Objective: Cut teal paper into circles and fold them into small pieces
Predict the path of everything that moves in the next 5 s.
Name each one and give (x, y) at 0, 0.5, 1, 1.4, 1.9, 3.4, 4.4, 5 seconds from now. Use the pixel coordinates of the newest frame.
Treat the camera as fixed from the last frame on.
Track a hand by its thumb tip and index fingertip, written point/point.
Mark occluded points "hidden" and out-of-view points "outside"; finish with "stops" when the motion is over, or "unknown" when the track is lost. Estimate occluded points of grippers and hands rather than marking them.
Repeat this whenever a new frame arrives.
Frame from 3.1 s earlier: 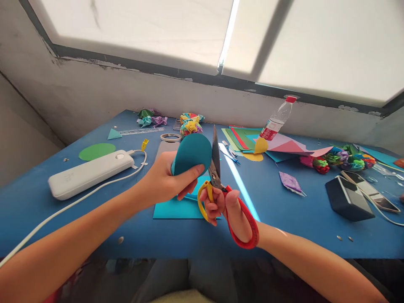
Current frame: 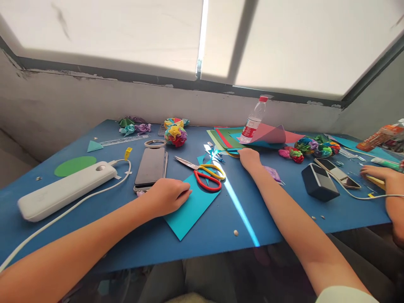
red and yellow scissors: (199, 171) (199, 171) (199, 171) (199, 171) (199, 171) (199, 171) (207, 166) (217, 156)
teal paper sheet: (191, 205) (191, 205) (191, 205) (191, 205) (191, 205) (191, 205) (193, 198) (195, 184)
metal drawing compass: (214, 153) (214, 153) (214, 153) (214, 153) (220, 154) (235, 149) stops
left hand: (190, 191)/(181, 199) (190, 193)/(181, 199) (189, 193)/(182, 199) (188, 194)/(183, 199) (187, 194)/(181, 199) (186, 195)/(182, 199) (197, 221)/(201, 202) (182, 203)/(199, 195)
right hand: (237, 158)/(240, 154) (238, 159)/(240, 154) (234, 157)/(237, 152) (229, 152)/(231, 153) (219, 158)/(222, 158) (241, 149)/(241, 149) (216, 174)/(217, 170) (214, 158)/(222, 159)

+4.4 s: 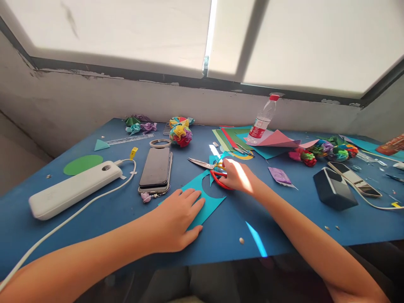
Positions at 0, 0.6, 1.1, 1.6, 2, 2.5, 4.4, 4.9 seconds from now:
red and yellow scissors: (213, 168) (223, 158) (221, 164) (216, 172) (217, 173) (202, 167) (188, 171) (190, 173)
teal paper sheet: (198, 202) (200, 188) (171, 154) (171, 152) (168, 150) (165, 141) hidden (159, 144)
left hand: (202, 226)/(206, 206) (187, 206)/(204, 198) (170, 151)/(165, 138) (167, 151)/(166, 138) (177, 158)/(172, 139) (176, 154)/(172, 150) unknown
right hand: (221, 177)/(223, 173) (220, 160)/(228, 162) (216, 174)/(225, 163) (220, 183)/(209, 183) (223, 182)/(206, 185) (208, 164)/(200, 186) (209, 164)/(176, 193) (211, 173)/(173, 193)

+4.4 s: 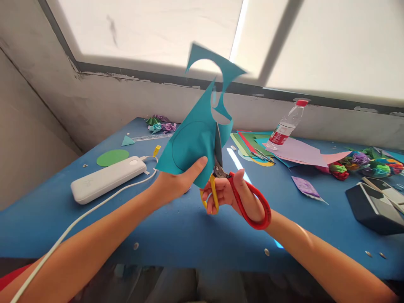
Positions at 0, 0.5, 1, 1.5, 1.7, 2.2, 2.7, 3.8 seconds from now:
red and yellow scissors: (219, 171) (221, 173) (227, 173) (236, 168) (233, 168) (236, 169) (237, 170) (237, 177)
teal paper sheet: hidden (194, 141) (200, 143) (216, 137) (215, 138) stops
right hand: (243, 165)/(203, 192) (244, 175)/(199, 191) (243, 170)/(207, 191) (249, 162)/(219, 181) (244, 164)/(214, 184) (251, 165)/(219, 186) (254, 165)/(223, 187) (257, 164)/(215, 194)

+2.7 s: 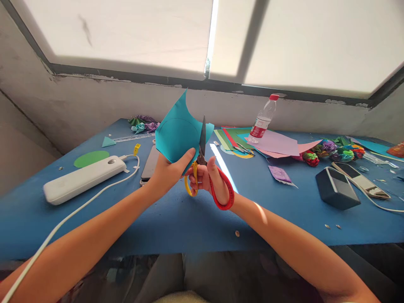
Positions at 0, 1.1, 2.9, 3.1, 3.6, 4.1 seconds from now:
red and yellow scissors: (202, 161) (200, 167) stops
left hand: (197, 150)/(191, 161) (196, 155)/(192, 153) (197, 155)/(187, 167) stops
right hand: (214, 155)/(192, 178) (217, 153)/(183, 184) (213, 160)/(186, 184) stops

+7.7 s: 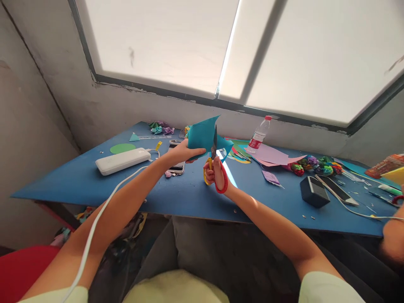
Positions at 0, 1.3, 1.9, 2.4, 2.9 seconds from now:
right hand: (219, 156)/(206, 169) (226, 150)/(204, 165) (222, 152)/(206, 167) (218, 153)/(207, 168) (223, 149)/(210, 165)

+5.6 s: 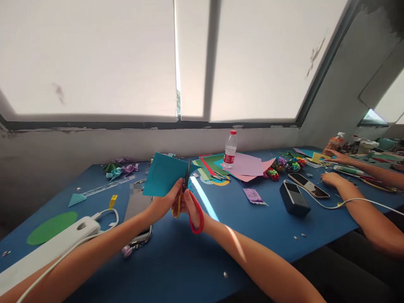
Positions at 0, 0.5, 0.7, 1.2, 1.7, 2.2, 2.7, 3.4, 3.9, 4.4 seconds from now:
red and yellow scissors: (186, 188) (184, 192) (183, 193) (183, 192) (183, 193) (183, 191) (179, 201) (176, 204) (176, 202) (170, 207)
teal paper sheet: hidden (166, 178) (165, 180) (163, 182) (162, 182) (162, 180) (155, 190) (150, 190) (147, 189) (134, 188)
right hand: (189, 189)/(173, 204) (190, 192)/(174, 210) (187, 193)/(174, 213) (187, 194)/(175, 214) (187, 193)/(175, 212) (188, 193)/(175, 209) (186, 200)/(168, 222) (184, 196)/(167, 223) (182, 195)/(172, 219) (174, 206)/(169, 227)

